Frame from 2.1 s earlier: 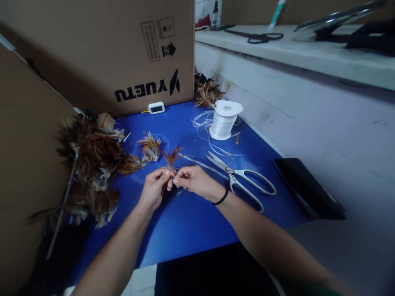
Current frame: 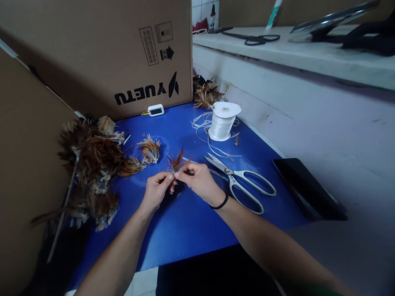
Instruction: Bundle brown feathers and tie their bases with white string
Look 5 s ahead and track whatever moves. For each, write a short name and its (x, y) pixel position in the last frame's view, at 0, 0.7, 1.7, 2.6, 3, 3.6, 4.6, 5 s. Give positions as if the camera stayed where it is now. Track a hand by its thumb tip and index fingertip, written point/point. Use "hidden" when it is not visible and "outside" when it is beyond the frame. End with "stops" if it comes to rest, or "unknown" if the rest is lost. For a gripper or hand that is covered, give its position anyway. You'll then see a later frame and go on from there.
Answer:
small brown feather bundle: (176, 164) (178, 165) (179, 166) (162, 157) (172, 162) (178, 162) stops
left hand: (174, 175)/(176, 183) (174, 177)/(177, 182) (170, 178)/(173, 180) (162, 170)/(165, 172) (172, 174)/(175, 177) (176, 177)/(179, 182) (173, 174)/(180, 182) (174, 175)/(177, 182)
right hand: (177, 173)/(179, 178) (178, 172)/(175, 177) (179, 174)/(174, 174) (192, 171)/(190, 172) (172, 177)/(172, 173) (175, 171)/(178, 177) (174, 170)/(179, 179) (174, 172)/(176, 180)

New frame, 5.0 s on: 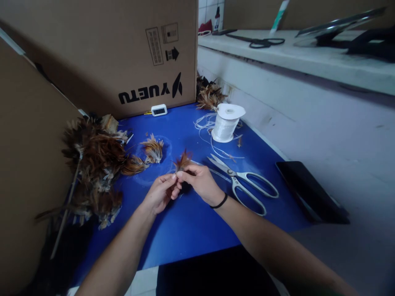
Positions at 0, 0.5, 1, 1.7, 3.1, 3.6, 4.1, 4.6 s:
small brown feather bundle: (182, 164) (182, 163) (178, 162) (156, 153) (163, 156) (175, 158) (179, 163) (179, 178)
short piece of white string: hidden hidden hidden (175, 170) (176, 161) (176, 171) (178, 174) hidden
left hand: (178, 175)/(181, 182) (176, 174)/(178, 182) (170, 173)/(172, 177) (157, 165)/(160, 166) (166, 167)/(167, 169) (173, 171)/(174, 174) (175, 173)/(177, 176) (182, 186)/(186, 191)
right hand: (178, 172)/(180, 180) (177, 174)/(178, 178) (182, 170)/(181, 168) (189, 171)/(189, 172) (189, 167)/(189, 168) (181, 171)/(179, 173) (184, 170)/(180, 173) (184, 175)/(183, 180)

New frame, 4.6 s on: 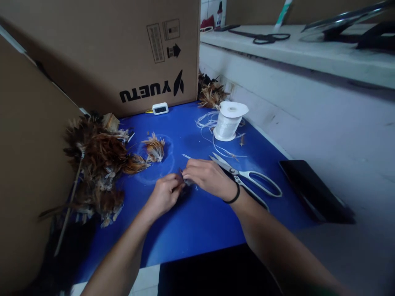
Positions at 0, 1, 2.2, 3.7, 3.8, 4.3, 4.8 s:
small brown feather bundle: (181, 177) (180, 178) (183, 159) (182, 160) stops
left hand: (184, 185)/(188, 190) (182, 182)/(184, 188) (175, 178)/(180, 173) (179, 176)/(179, 175) stops
right hand: (186, 174)/(184, 179) (185, 174)/(184, 179) (177, 167)/(180, 174) (181, 171)/(182, 177) (181, 172)/(183, 178) stops

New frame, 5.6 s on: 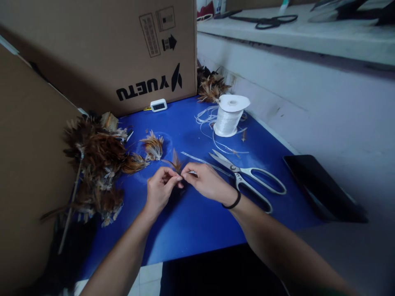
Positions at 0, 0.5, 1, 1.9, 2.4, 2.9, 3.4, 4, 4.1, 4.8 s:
short piece of white string: (181, 177) (181, 179) (178, 180) (171, 183) (172, 177) (175, 175) stops
right hand: (186, 174)/(184, 180) (187, 175)/(184, 180) (181, 178)/(179, 181) (184, 178)/(183, 180) (184, 175)/(183, 177) (181, 177)/(179, 173) (182, 176)/(182, 173) (180, 173)/(178, 172) stops

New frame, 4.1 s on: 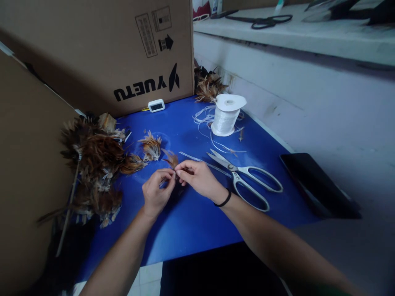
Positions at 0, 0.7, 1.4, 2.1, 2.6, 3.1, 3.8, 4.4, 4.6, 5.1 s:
left hand: (174, 178)/(172, 179) (173, 178)/(172, 180) (175, 178)/(168, 176) (171, 175)/(171, 172) (173, 176)/(178, 172) (174, 176)/(178, 174) (176, 175)/(176, 175) (174, 176)/(176, 175) (173, 176)/(176, 178) (174, 177)/(177, 178)

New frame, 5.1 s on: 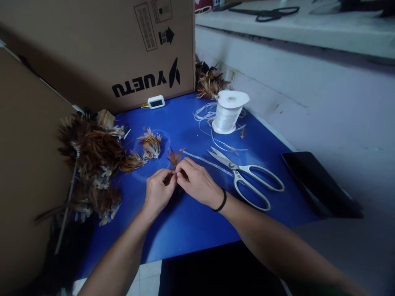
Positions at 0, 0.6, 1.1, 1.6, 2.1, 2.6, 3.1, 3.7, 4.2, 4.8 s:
left hand: (174, 176)/(177, 176) (174, 176)/(178, 177) (175, 175)/(177, 176) (176, 174)/(176, 176) (177, 173)/(175, 177) (173, 170)/(173, 173) (175, 171)/(174, 174) (172, 169)/(171, 172) (176, 172)/(175, 171) (171, 168)/(178, 171)
right hand: (181, 174)/(177, 175) (178, 172)/(174, 171) (182, 171)/(179, 173) (181, 171)/(181, 173) (181, 171)/(182, 174) (180, 174)/(178, 167) (178, 168)/(180, 171) (179, 167)/(181, 170) (174, 170)/(178, 171) (177, 168)/(179, 175)

